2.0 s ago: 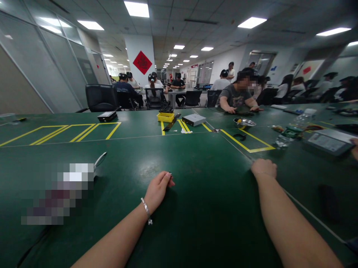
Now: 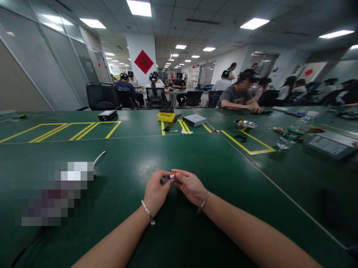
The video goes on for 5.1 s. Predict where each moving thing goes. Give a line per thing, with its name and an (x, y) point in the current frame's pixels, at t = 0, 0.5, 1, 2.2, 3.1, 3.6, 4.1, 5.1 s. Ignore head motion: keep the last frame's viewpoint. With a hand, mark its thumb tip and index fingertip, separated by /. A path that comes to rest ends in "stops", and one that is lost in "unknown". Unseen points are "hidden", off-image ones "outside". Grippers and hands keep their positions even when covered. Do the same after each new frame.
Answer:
left hand: (174, 171)/(175, 168) (174, 170)/(173, 168) (173, 170)/(173, 170) (166, 176)/(174, 174) (174, 179)/(177, 172) (172, 177)/(177, 174) (174, 178)/(176, 173) (168, 170)/(173, 166)
right hand: (179, 166)/(176, 164) (179, 169)/(173, 161) (175, 168)/(170, 164) (259, 150)/(258, 151) (252, 148)/(260, 147) (257, 156)/(261, 158) (252, 151)/(249, 151) (260, 157)/(260, 157)

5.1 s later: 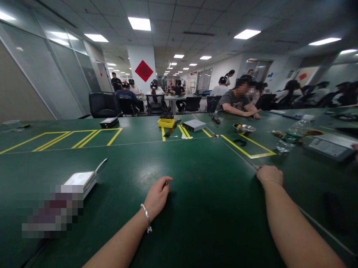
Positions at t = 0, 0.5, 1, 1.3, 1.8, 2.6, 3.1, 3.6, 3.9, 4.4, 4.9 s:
small black component with metal terminals: (167, 182) (168, 183) (169, 183) (172, 185) (169, 183) (168, 182) (182, 175) (215, 174) (234, 174) (265, 173) (239, 174)
small red plastic cap: hidden hidden (178, 177) (176, 180) (171, 180) (171, 179) (183, 172) (216, 172) (234, 171) (263, 170) (263, 170)
left hand: (170, 177)/(175, 172) (172, 174)/(173, 168) (175, 177)/(173, 173) (176, 179)/(175, 176) (174, 176)/(173, 174) (173, 177)/(171, 175) (178, 180)/(176, 174) (173, 182)/(174, 178) (171, 181)/(174, 178) (174, 184)/(176, 173) (175, 184)/(176, 174)
right hand: (260, 161)/(261, 161) (210, 151)/(209, 150) (183, 172)/(181, 167) (180, 174)/(181, 171) (178, 173)/(173, 171) (178, 174)/(172, 174) (187, 163)/(185, 162) unknown

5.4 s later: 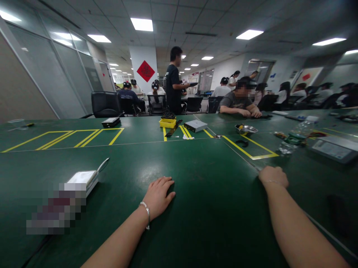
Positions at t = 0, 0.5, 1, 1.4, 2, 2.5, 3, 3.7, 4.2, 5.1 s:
small black component with metal terminals: (214, 176) (187, 176) (168, 184) (169, 182) (170, 181) (172, 183) (173, 183) (173, 183) (174, 184) (222, 168)
small red plastic cap: (266, 172) (266, 172) (266, 172) (245, 174) (210, 178) (178, 181) (178, 180) (178, 181) (177, 182) hidden
left hand: (176, 185)/(177, 175) (181, 187)/(179, 174) (174, 176)/(176, 170) (173, 174)/(175, 168) (172, 172)/(175, 170) (175, 178)/(175, 175) (174, 176)/(177, 173) (175, 177)/(176, 176) stops
right hand: (266, 163)/(266, 162) (190, 168)/(189, 163) (228, 154)/(230, 149) (259, 163)/(261, 164) (183, 168)/(184, 165) (181, 174)/(182, 171) (181, 174)/(182, 170) (181, 173)/(180, 171) (178, 173)/(180, 175) (177, 174)/(176, 174)

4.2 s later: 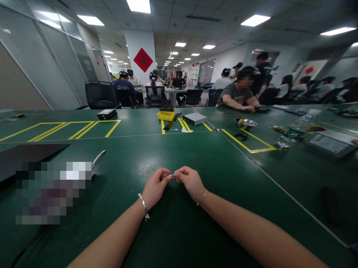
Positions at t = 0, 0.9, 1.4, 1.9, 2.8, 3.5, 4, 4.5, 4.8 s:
small black component with metal terminals: (172, 176) (219, 161) (239, 154) hidden hidden hidden (235, 148) hidden hidden
small red plastic cap: (175, 174) hidden hidden hidden hidden hidden (263, 166) (263, 166) hidden
left hand: (174, 168)/(174, 168) (175, 169)/(172, 170) (176, 179)/(179, 175) (178, 185)/(182, 178) (178, 182)/(182, 177) (178, 181)/(181, 178) (179, 178)/(181, 175) (176, 171)/(176, 177) (171, 164)/(173, 170)
right hand: (176, 166)/(178, 167) (175, 167)/(174, 167) (242, 144)/(241, 145) unknown

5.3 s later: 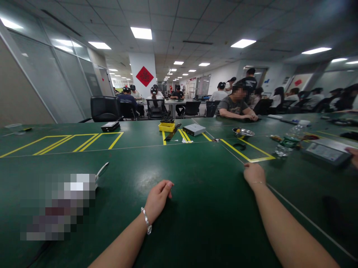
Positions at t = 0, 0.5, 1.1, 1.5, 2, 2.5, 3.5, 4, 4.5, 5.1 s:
small black component with metal terminals: hidden hidden (165, 185) (164, 187) (167, 186) (171, 185) (170, 188) (252, 168) (256, 171) (262, 175)
small red plastic cap: hidden hidden (177, 177) (179, 179) (177, 179) (174, 181) (172, 185) hidden hidden (263, 174)
left hand: (173, 175)/(176, 179) (172, 174)/(175, 179) (173, 178)/(171, 174) (171, 181)/(170, 176) (170, 173)/(172, 172) (175, 180)/(176, 175) (176, 181)/(175, 177) (177, 184)/(179, 181) (177, 188)/(181, 181) (181, 187)/(180, 174)
right hand: (246, 160)/(242, 159) (200, 166)/(198, 161) (181, 165)/(179, 169) (181, 168)/(180, 173) (180, 171)/(177, 174) (177, 175)/(179, 173) (175, 178)/(175, 179) (251, 158)/(249, 158) unknown

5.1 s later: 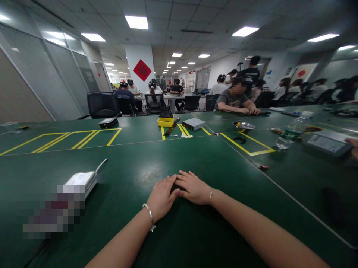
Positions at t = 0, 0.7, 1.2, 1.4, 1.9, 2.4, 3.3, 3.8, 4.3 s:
small black component with metal terminals: (262, 167) (253, 164) (253, 162) (248, 159) (219, 168) (173, 183) (167, 181) (172, 180) (170, 178)
small red plastic cap: (266, 167) (266, 167) (266, 167) (266, 167) (266, 167) (240, 170) (179, 177) (175, 177) (173, 174)
left hand: (180, 181)/(179, 169) (179, 185)/(181, 175) (179, 186)/(181, 175) (179, 185)/(181, 176) (177, 177)/(180, 177) (174, 175)/(177, 174) (175, 181)/(177, 174) (174, 180)/(175, 176) (174, 178)/(173, 175)
right hand: (182, 181)/(176, 170) (256, 158)/(253, 157) (257, 158)/(255, 155) (251, 155)/(246, 151) (179, 182)/(172, 180) (242, 151)/(247, 148) (182, 171)/(183, 171) (180, 178)/(179, 173) (179, 174)/(175, 171)

